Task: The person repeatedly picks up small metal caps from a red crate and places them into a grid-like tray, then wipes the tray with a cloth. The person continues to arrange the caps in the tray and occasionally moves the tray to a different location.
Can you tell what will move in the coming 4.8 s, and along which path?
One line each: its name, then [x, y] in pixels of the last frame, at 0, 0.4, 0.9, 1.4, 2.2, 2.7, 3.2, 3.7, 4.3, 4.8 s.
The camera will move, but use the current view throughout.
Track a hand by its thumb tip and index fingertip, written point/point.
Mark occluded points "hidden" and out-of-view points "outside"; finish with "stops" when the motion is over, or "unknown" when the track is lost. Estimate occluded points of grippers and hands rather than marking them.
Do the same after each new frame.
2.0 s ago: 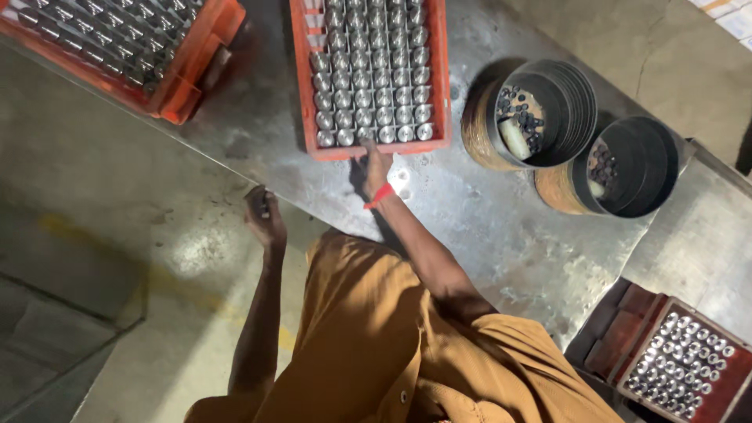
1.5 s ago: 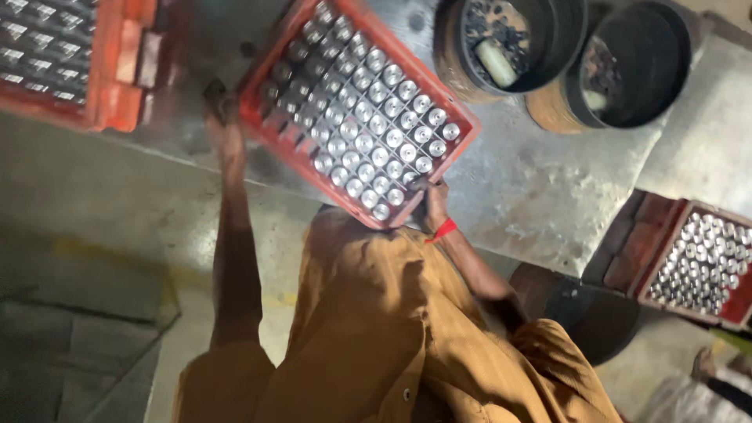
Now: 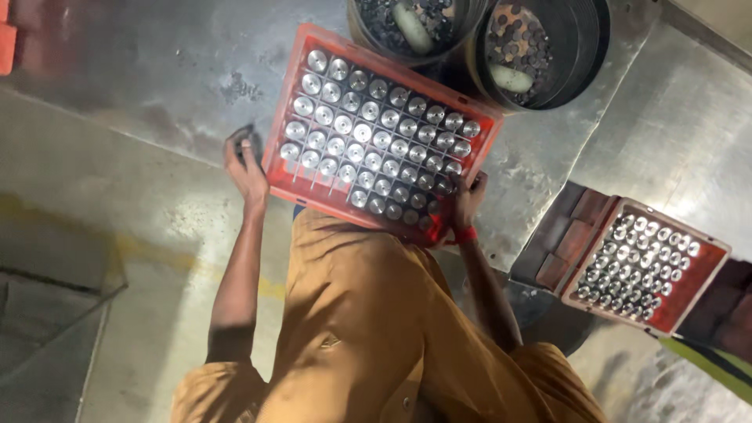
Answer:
handful of small black caps: hidden hidden hidden hidden hidden [399, 8] [433, 10] [377, 147] stops
left hand: [246, 136]/[249, 126] [283, 98]/[268, 84] [312, 90]/[284, 70] [316, 92]/[300, 77] [309, 89]/[299, 77] [305, 100]/[307, 73] [297, 84]/[288, 71] [381, 123]/[401, 124] [366, 121]/[393, 118] [369, 119]/[396, 112]
right hand: [459, 168]/[470, 162] [455, 141]/[475, 131] [377, 1]/outside [361, 19]/outside [369, 47]/[362, 24] [368, 1]/outside outside [364, 139]/[371, 132] [473, 136]/[479, 122] [474, 127]/[474, 111]

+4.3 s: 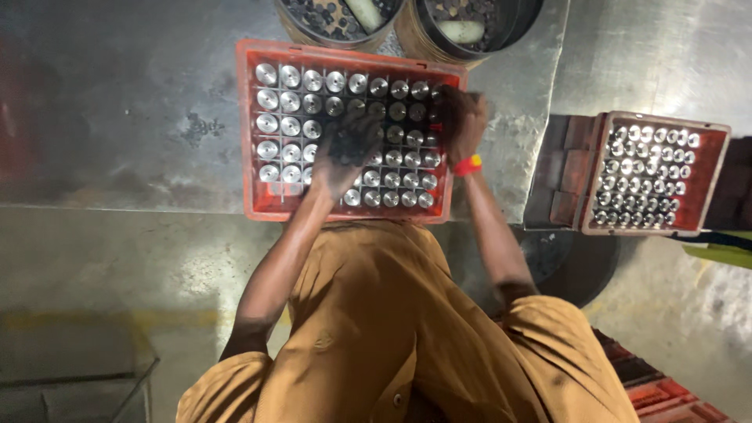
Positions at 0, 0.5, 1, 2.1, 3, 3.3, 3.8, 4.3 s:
handful of small black caps: [349, 143] [351, 143] [351, 148] [345, 142] [338, 150] [331, 147] [330, 144] [339, 154]
left hand: [334, 122]/[360, 110] [337, 119]/[360, 104] [339, 118]/[366, 100] [322, 115]/[353, 96] [322, 132]/[345, 110] [314, 128]/[336, 107] [311, 123]/[332, 99] [319, 127]/[343, 107]
right hand: [443, 103]/[444, 87] [440, 93]/[435, 77] [361, 158]/[367, 139] [420, 101]/[424, 77] [420, 99]/[423, 84] [410, 91]/[410, 78] [401, 84]/[407, 70] [368, 132]/[370, 131]

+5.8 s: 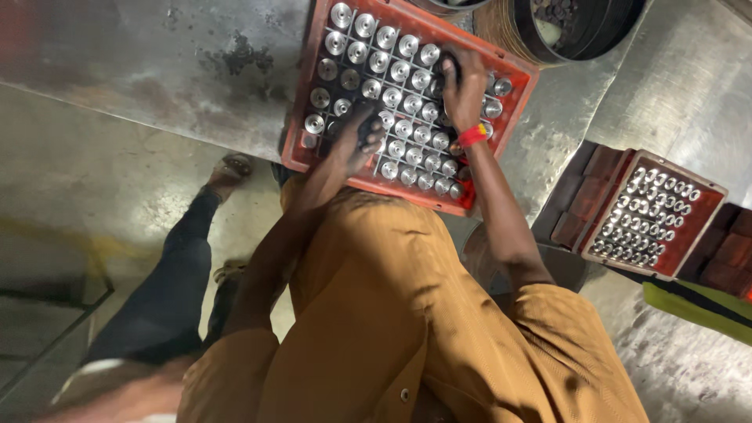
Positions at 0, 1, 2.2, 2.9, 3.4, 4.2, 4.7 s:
handful of small black caps: [364, 129] [342, 122] [336, 120] [326, 118] [328, 124] [322, 132] [343, 125]
left hand: [373, 100]/[382, 102] [342, 88]/[351, 95] [328, 92]/[337, 98] [322, 92]/[330, 94] [334, 97]/[335, 93] [318, 108]/[331, 107] [350, 113]/[355, 113]
right hand: [443, 56]/[446, 43] [412, 52]/[413, 42] [390, 35]/[383, 19] [372, 34]/[370, 20] [366, 14]/[361, 11] [353, 22]/[340, 6] [356, 111]/[362, 118]

